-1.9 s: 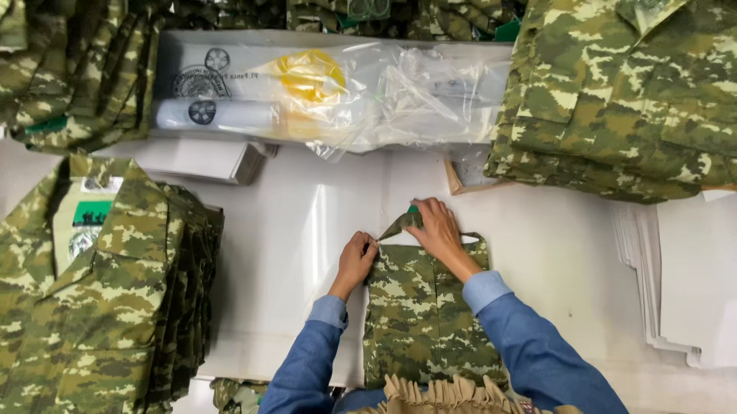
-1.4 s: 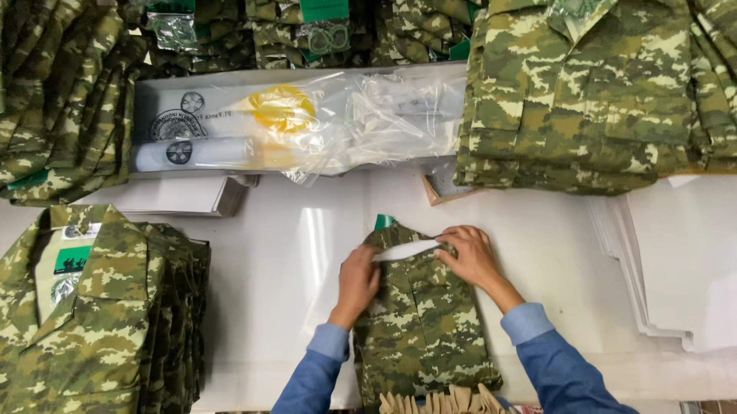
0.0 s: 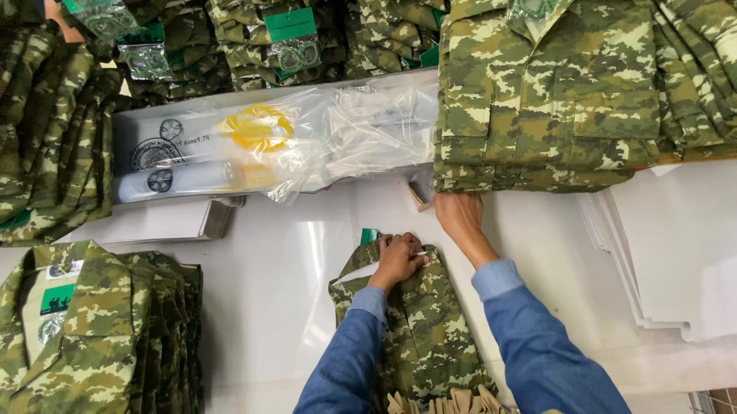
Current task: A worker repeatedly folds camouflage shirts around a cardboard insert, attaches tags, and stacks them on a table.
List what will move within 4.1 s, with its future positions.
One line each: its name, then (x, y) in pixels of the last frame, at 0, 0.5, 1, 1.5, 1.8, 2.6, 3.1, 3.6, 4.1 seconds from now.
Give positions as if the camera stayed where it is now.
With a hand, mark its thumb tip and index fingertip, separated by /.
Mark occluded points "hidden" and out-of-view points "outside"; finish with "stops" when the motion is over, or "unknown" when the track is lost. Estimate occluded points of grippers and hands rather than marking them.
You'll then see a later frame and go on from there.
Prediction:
camouflage shirt with green tag: (415, 324) (416, 319) (417, 319) (416, 320) (416, 321) (418, 321) (418, 322) (418, 322) (398, 324)
left hand: (432, 264)/(424, 261) (431, 256)/(424, 259) (431, 258)/(424, 260) (429, 254)/(423, 257) (428, 255)/(421, 258) (430, 256)/(424, 257) (429, 257)/(424, 257) (423, 258)/(418, 255) (366, 348)/(354, 336)
right hand: (430, 196)/(441, 209) (428, 173)/(440, 182) (428, 173)/(435, 181) (436, 278)/(431, 275) (433, 279)/(429, 269) (421, 241)/(422, 242) (421, 248)/(422, 248) (431, 261)/(426, 254) (413, 328)/(402, 289)

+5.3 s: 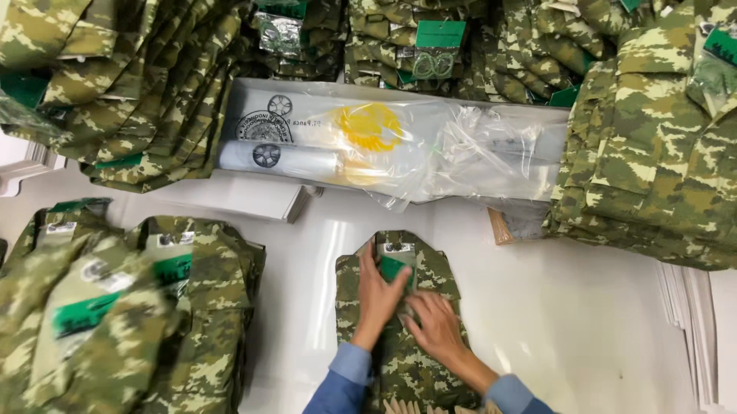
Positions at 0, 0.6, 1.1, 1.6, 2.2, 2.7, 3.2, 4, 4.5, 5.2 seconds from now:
camouflage shirt with green tag: (400, 324) (399, 328) (399, 322) (517, 235) (686, 123) stops
camouflage shirt with green tag: hidden hidden hidden hidden hidden outside outside outside outside (509, 397)
left hand: (411, 272)/(369, 247) (414, 319)/(416, 302) (368, 336)/(333, 324) (447, 275)/(442, 256) (585, 290)/(581, 261) outside outside outside outside (505, 313)/(500, 296)
right hand: (407, 322)/(407, 306) (425, 316)/(435, 298) (455, 325)/(467, 310) (664, 314)/(684, 263) outside outside outside outside outside (514, 322)/(532, 294)

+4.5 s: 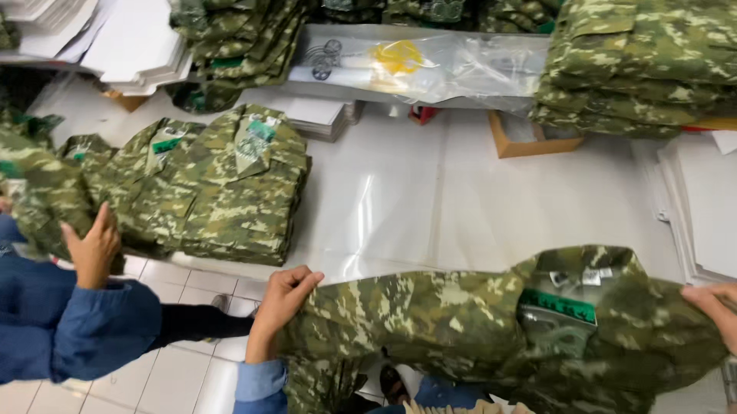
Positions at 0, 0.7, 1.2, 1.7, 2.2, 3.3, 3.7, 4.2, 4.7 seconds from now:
camouflage shirt with green tag: (530, 345) (509, 263) (505, 246) (620, 226) (716, 165) (510, 225) (507, 194) stops
left hand: (320, 278)/(294, 295) (495, 206)/(493, 198) (466, 196)/(460, 199) (555, 113)/(538, 114) (549, 48)/(555, 46) (467, 179)/(470, 168) (423, 133)/(409, 131) (447, 209)/(434, 190) (461, 224)/(454, 202)
right hand: (676, 275)/(686, 297) (505, 218)/(522, 201) (552, 216)/(552, 221) outside (659, 331)/(672, 333) (576, 214)/(590, 203) (573, 223)/(589, 211) (574, 196)/(593, 185) (582, 236)/(602, 219)

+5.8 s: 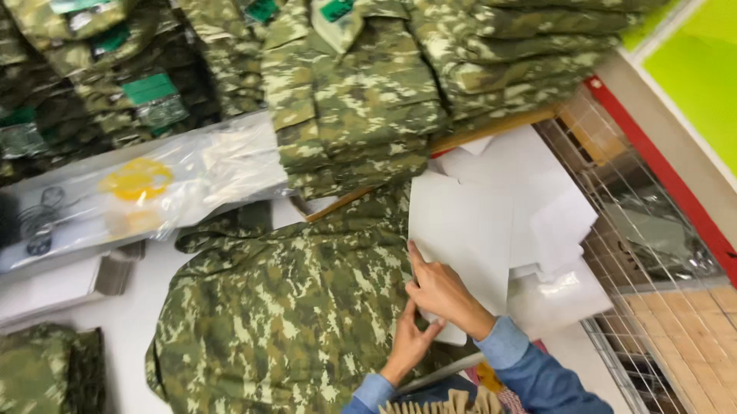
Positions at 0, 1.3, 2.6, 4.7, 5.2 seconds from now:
camouflage shirt with green tag: (305, 316) (311, 298) (321, 300) (328, 313) (322, 334)
white cardboard insert: (461, 253) (339, 312) (222, 344) (182, 394) (182, 394)
left hand: (433, 321)/(414, 289) outside (170, 388)/(158, 378) (233, 354)/(194, 342) (207, 368)/(211, 357)
right hand: (413, 290)/(413, 246) (375, 296)/(384, 302) (301, 332)/(315, 321) (344, 379)/(338, 361) (265, 384)/(258, 366)

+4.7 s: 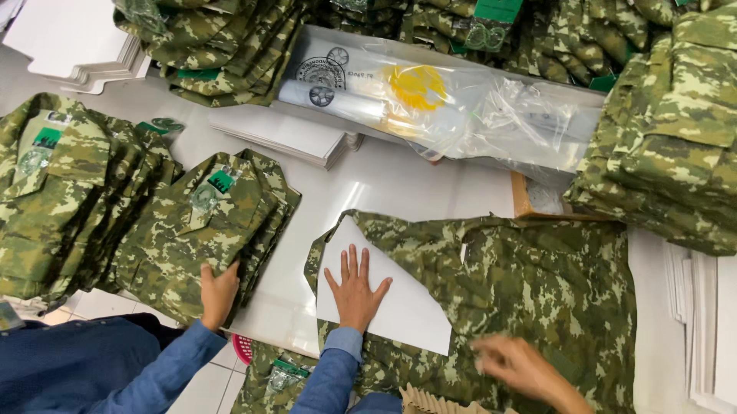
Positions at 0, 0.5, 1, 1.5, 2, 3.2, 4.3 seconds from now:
camouflage shirt with green tag: (489, 305) (482, 322) (476, 320) (487, 330) (480, 324) (484, 337) (504, 336)
left hand: (391, 284)/(366, 253) (369, 282)/(371, 273) (366, 273)/(362, 286) (410, 284)/(407, 251) (433, 287)/(444, 258) (435, 293)/(452, 279) (450, 283)/(441, 299)
right hand: (488, 375)/(479, 353) (407, 327)/(402, 306) (373, 263)/(369, 241) (388, 340)/(389, 306) (624, 281)/(642, 287) (568, 286)/(573, 287) (510, 290)/(513, 267)

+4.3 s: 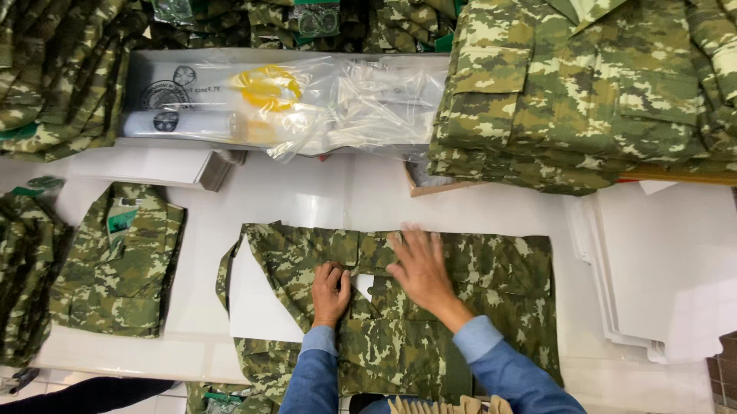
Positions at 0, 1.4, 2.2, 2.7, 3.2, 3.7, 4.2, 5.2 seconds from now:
camouflage shirt with green tag: (403, 310) (395, 313) (397, 304) (392, 313) (393, 300) (391, 294) (385, 297) (385, 292)
left hand: (346, 272)/(342, 289) (302, 327)/(294, 333) (295, 326)/(291, 319) (273, 326)/(282, 310) (271, 332)/(265, 330) (277, 322)/(265, 326) (271, 316)/(263, 324) (269, 309)/(264, 312)
right hand: (401, 265)/(404, 240) (388, 284)/(399, 260) (356, 410)/(361, 397) (371, 276)/(368, 271) (334, 312)/(352, 317) (326, 260)/(344, 232) (380, 212)/(400, 196) (307, 296)/(301, 285)

